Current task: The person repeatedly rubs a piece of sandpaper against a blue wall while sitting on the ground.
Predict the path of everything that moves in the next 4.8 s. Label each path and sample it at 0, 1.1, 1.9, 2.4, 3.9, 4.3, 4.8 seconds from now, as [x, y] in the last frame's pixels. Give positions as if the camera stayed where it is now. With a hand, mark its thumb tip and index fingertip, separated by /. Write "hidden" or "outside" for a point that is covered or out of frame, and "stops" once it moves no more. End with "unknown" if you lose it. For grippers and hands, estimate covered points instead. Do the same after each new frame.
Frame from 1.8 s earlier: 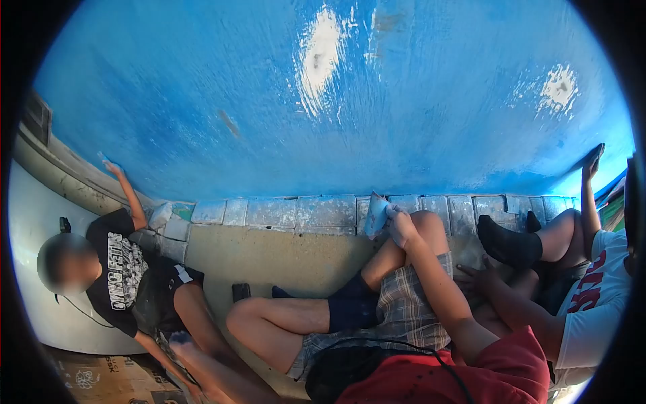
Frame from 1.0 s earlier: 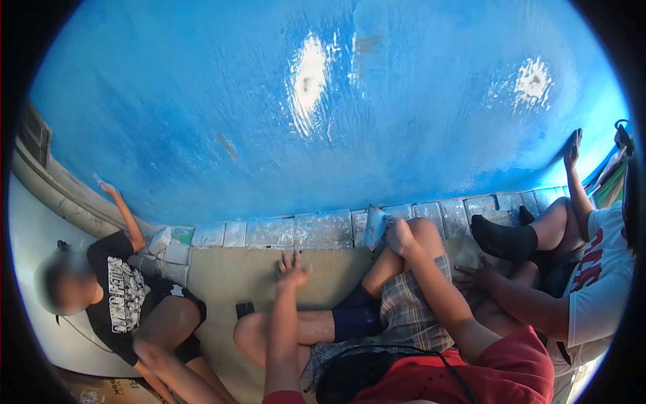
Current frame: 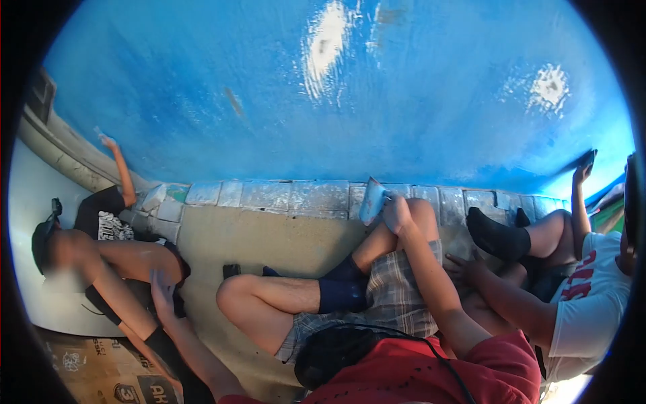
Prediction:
blue-dusted sheet of sandpaper: [373, 201] [375, 177] [310, 89] [345, 45] [341, 45] [395, 3] [346, 186]
left hand: [156, 272]/[156, 266] [210, 222]/[210, 217] [298, 244]/[287, 230] [298, 239]/[289, 224] [387, 396]/[405, 391] [316, 338]/[338, 326] [306, 239]/[297, 222]
right hand: [389, 190]/[378, 189] [386, 169]/[383, 169] [333, 72]/[311, 56] [365, 79]/[348, 63] [371, 50]/[367, 37] [359, 46]/[356, 38] [351, 178]/[350, 170]

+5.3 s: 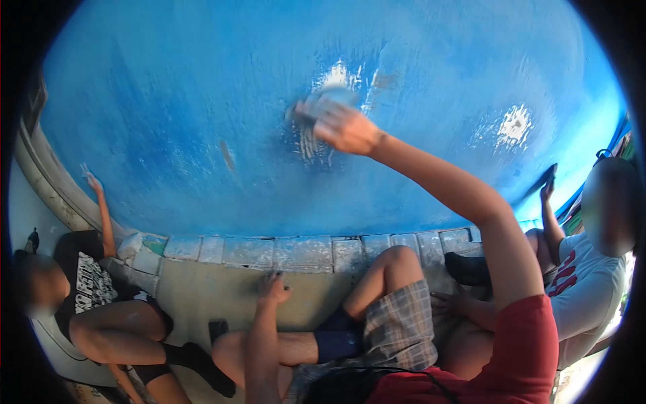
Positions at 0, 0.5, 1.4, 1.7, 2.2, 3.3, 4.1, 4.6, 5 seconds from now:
blue-dusted sheet of sandpaper: [325, 105] [317, 145] [365, 241] [376, 237] [381, 233] [324, 116] [341, 131] [405, 80] [301, 117]
left hand: [290, 289]/[280, 270] [285, 285]/[273, 270] [286, 286]/[274, 275] [229, 267]/[218, 248] [117, 341]/[99, 324] [286, 296]/[272, 282] [288, 294]/[273, 282] [283, 288]/[270, 276] [282, 290]/[269, 278]
right hand: [322, 125]/[315, 115] [325, 139]/[317, 130] [372, 249]/[371, 239] [378, 244]/[380, 239] [382, 238]/[386, 234] [348, 118]/[339, 110] [351, 158]/[341, 142] [364, 118]/[363, 116] [337, 118]/[331, 114]

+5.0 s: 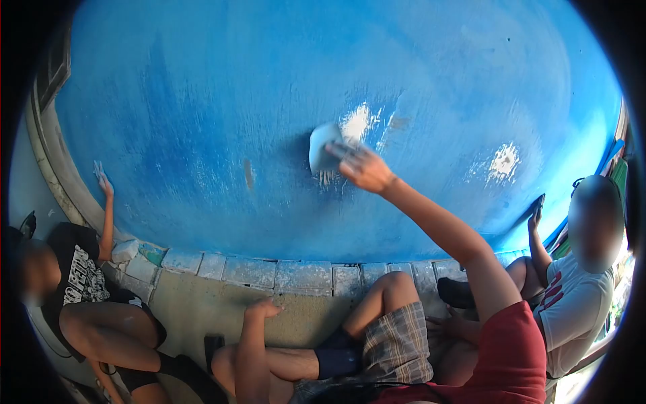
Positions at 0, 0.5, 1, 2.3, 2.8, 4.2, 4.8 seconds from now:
blue-dusted sheet of sandpaper: [326, 147] [357, 170] [389, 201] [342, 161] [373, 263] [333, 151] [344, 145]
left hand: [283, 309]/[269, 298] [288, 310]/[279, 297] [302, 305]/[289, 287] [294, 294]/[286, 295] [295, 301]/[287, 297] stops
right hand: [357, 151]/[352, 147] [362, 205]/[357, 198] [398, 205]/[399, 195] [362, 168]/[361, 166] [371, 269]/[370, 260] [346, 158]/[340, 153] [364, 153]/[360, 143]

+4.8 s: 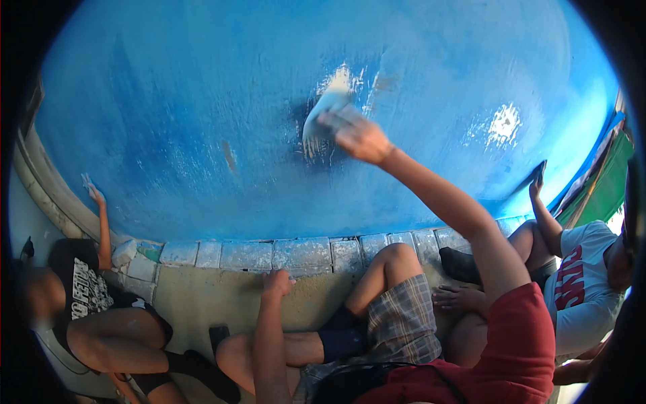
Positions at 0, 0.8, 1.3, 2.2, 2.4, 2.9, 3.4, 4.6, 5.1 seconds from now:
blue-dusted sheet of sandpaper: [325, 112] [375, 246] [382, 225] [380, 227] [379, 228] stops
right hand: [348, 118]/[342, 108] [372, 253]/[370, 244] [382, 232]/[386, 229] stops

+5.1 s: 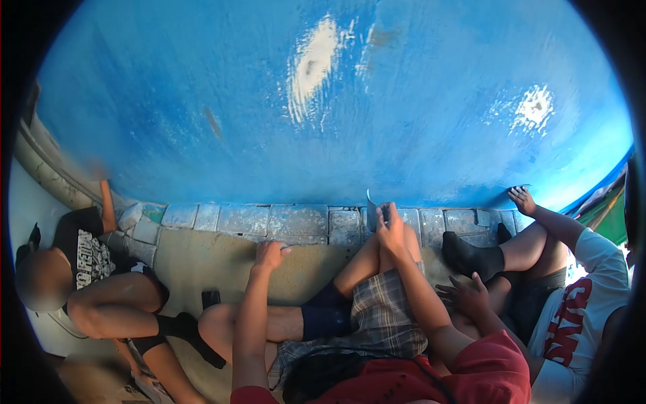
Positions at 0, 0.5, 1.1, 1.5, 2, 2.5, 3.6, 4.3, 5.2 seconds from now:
blue-dusted sheet of sandpaper: [376, 208] [373, 212] [374, 216] [373, 213] [375, 216] [373, 210] [370, 216] [297, 92] [335, 199]
left hand: [290, 250]/[286, 247] [292, 248]/[284, 251] [235, 228]/[225, 210] [126, 296]/[100, 276] [89, 282]/[72, 289] [109, 284]/[100, 285] [253, 254]/[257, 223] [303, 275]/[298, 255] [299, 262]/[293, 244]
right hand: [379, 211]/[383, 208] [380, 210]/[382, 208] [379, 210]/[380, 209] [378, 209]/[380, 208] [378, 210]/[379, 209] [375, 211]/[379, 208] [375, 217]/[378, 213] [316, 102]/[301, 94] [334, 208]/[328, 201]

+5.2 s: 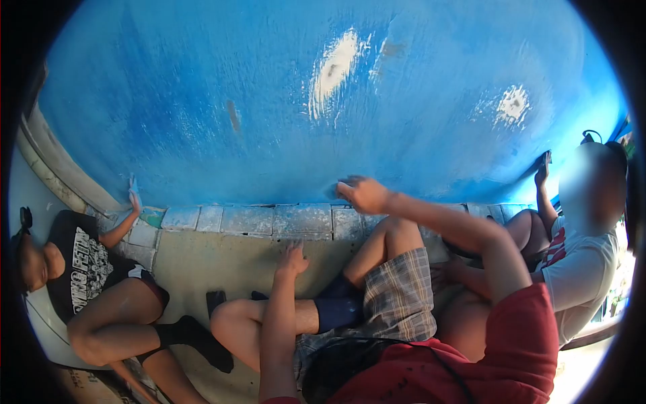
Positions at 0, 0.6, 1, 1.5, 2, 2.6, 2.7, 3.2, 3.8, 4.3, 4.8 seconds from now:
blue-dusted sheet of sandpaper: [346, 189] [351, 220] [353, 217] [354, 215] [352, 217] [356, 215] [356, 215] [361, 222] [407, 114] [323, 103] [344, 69]
left hand: [306, 258]/[299, 242] [305, 251]/[295, 239] [305, 248]/[296, 240] [298, 244]/[296, 243] [296, 248]/[291, 243] [202, 206]/[196, 210] [255, 229]/[244, 224] [223, 217]/[256, 205] [308, 271]/[288, 261] [303, 265]/[290, 255] [304, 262]/[292, 251]
right hand: [345, 197]/[340, 191] [361, 209]/[357, 211] [365, 207]/[360, 207] [367, 206]/[361, 207] [366, 208]/[362, 208] [368, 205]/[362, 206] [368, 205]/[361, 206] [371, 204]/[360, 205] [415, 116]/[412, 116] [351, 83]/[339, 70] [348, 92]/[337, 75]

